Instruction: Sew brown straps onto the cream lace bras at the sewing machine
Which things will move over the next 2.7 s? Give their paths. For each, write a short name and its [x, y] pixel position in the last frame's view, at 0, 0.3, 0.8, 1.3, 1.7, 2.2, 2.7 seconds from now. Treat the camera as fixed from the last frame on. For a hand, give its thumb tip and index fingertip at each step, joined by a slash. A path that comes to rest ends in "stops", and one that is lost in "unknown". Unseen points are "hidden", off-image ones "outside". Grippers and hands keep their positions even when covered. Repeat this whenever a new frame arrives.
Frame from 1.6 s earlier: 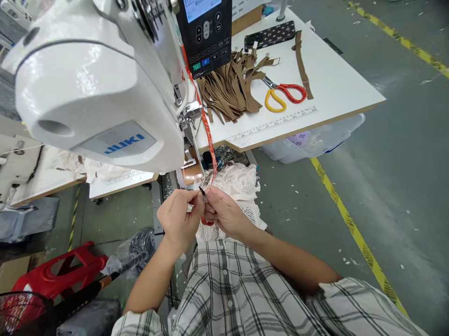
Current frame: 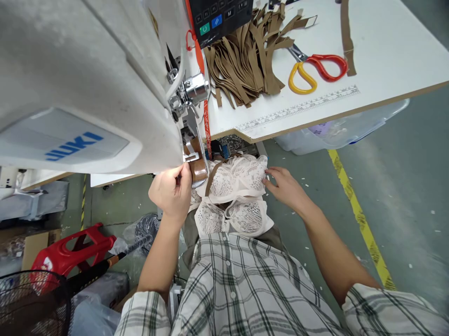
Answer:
left hand: [185, 166]/[186, 167] [185, 165]/[186, 168] [185, 164]/[188, 173] [185, 160]/[182, 163] [187, 165]/[182, 165] [181, 208]/[181, 199] [202, 211]/[203, 217]
right hand: [263, 179]/[263, 173] [263, 179]/[262, 173] [262, 179]/[261, 174] [229, 163]/[221, 155] [197, 161]/[189, 167] [200, 153]/[199, 159] [217, 192]/[217, 190]

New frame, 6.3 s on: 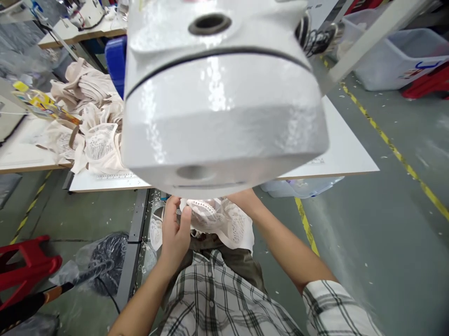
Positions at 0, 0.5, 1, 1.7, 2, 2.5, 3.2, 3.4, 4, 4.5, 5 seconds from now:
cream lace bra: [217, 219] [212, 222] [198, 241] [195, 250] [207, 251] [209, 283] [211, 281] [204, 280] [232, 281] [220, 286] [232, 277]
brown strap: hidden hidden [228, 282] [215, 293] [221, 234] [197, 237] [227, 248] [216, 241] hidden hidden hidden
brown strap: hidden hidden hidden hidden hidden hidden hidden hidden hidden [291, 130] [247, 237]
left hand: [186, 207]/[188, 197] [194, 202]/[190, 187] [185, 231]/[182, 237] [180, 235]/[184, 242] [196, 254]/[204, 246] [202, 275]/[211, 246] [205, 279]/[211, 247] [184, 257]/[186, 230] [227, 252]/[225, 252] [211, 252]/[201, 254] [230, 265]/[217, 233]

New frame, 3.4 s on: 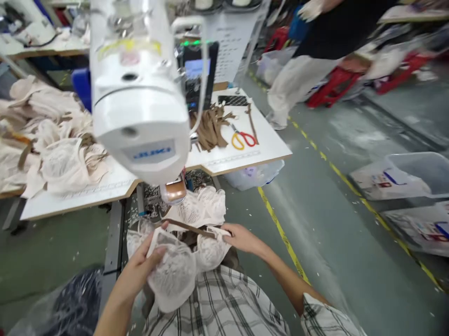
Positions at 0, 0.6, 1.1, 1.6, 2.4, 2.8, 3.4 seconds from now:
cream lace bra: [184, 263] [203, 251] [193, 255] [200, 242] [190, 249] [190, 248] [181, 226]
brown strap: hidden hidden [231, 132] [207, 210] [206, 218] [194, 219] [186, 183]
left hand: [161, 241]/[164, 224] [196, 227]/[197, 231] [182, 228]/[176, 236] [194, 228]/[187, 214] [184, 228]/[181, 244] [191, 234]/[190, 243] [174, 206]/[180, 198]
right hand: [226, 237]/[225, 236] [214, 178]/[214, 180] [229, 131]/[231, 136] [196, 222]/[193, 218] [203, 219]/[198, 218] [190, 226]/[185, 229] [183, 175]/[186, 177]

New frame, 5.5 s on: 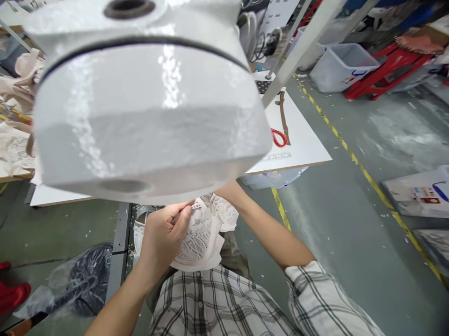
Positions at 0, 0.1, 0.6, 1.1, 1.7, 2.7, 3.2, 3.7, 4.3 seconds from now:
cream lace bra: [198, 238] [199, 239] [198, 236] [197, 234] [199, 231] [206, 224] [207, 224] [207, 222] [198, 224]
left hand: [189, 208]/[194, 201] [189, 209]/[194, 201] [183, 211]/[190, 203] [176, 215]/[180, 203] [185, 221]/[186, 205] [198, 217]/[195, 197] [196, 217]/[195, 197] [195, 221]/[193, 202] [188, 211]/[179, 201]

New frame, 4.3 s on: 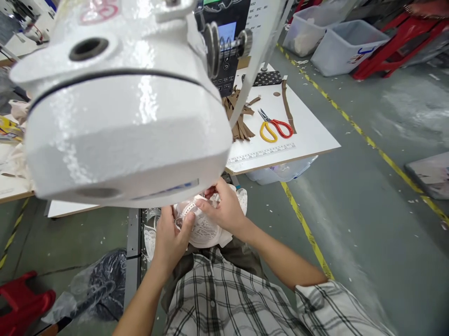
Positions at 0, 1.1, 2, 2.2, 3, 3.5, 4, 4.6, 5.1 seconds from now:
cream lace bra: [202, 224] [209, 231] [209, 229] [209, 229] [226, 257] [292, 258] [229, 203] [215, 201] [215, 201]
cream lace bra: [149, 241] [149, 241] [149, 241] [149, 241] [149, 241] [149, 241] [149, 241] [150, 266] [202, 322]
brown strap: hidden [200, 222] [193, 257] [188, 262] [189, 248] [277, 237] hidden hidden hidden
left hand: [191, 212]/[182, 203] [198, 230]/[203, 224] [187, 281]/[185, 306] [183, 282]/[182, 306] [169, 249]/[189, 238] [196, 245]/[197, 232] [179, 242]/[178, 229] [172, 268]/[170, 269] [185, 286]/[196, 283]
right hand: [196, 201]/[203, 192] [217, 225]/[216, 223] [229, 248]/[231, 256] [229, 248]/[225, 254] [219, 269]/[213, 270] [328, 287]/[309, 236] [246, 211]/[250, 204] [194, 265]/[186, 243] [211, 323]/[223, 313]

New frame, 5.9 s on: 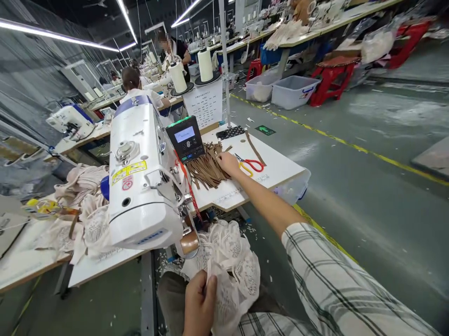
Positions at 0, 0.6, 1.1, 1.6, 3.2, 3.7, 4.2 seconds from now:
cream lace bra: [230, 289] [235, 290] [242, 298] [223, 274] [192, 277] [193, 277] [196, 275]
brown strap: [218, 159] [225, 178] [226, 249] [208, 231] hidden hidden hidden
left hand: [212, 274]/[205, 294] [215, 271]/[214, 264] [227, 267]/[229, 284] [188, 256]/[192, 244] [184, 248]/[190, 243] stops
right hand: [217, 158]/[218, 161] [222, 175]/[219, 179] [226, 241]/[217, 245] [206, 231]/[205, 230] unknown

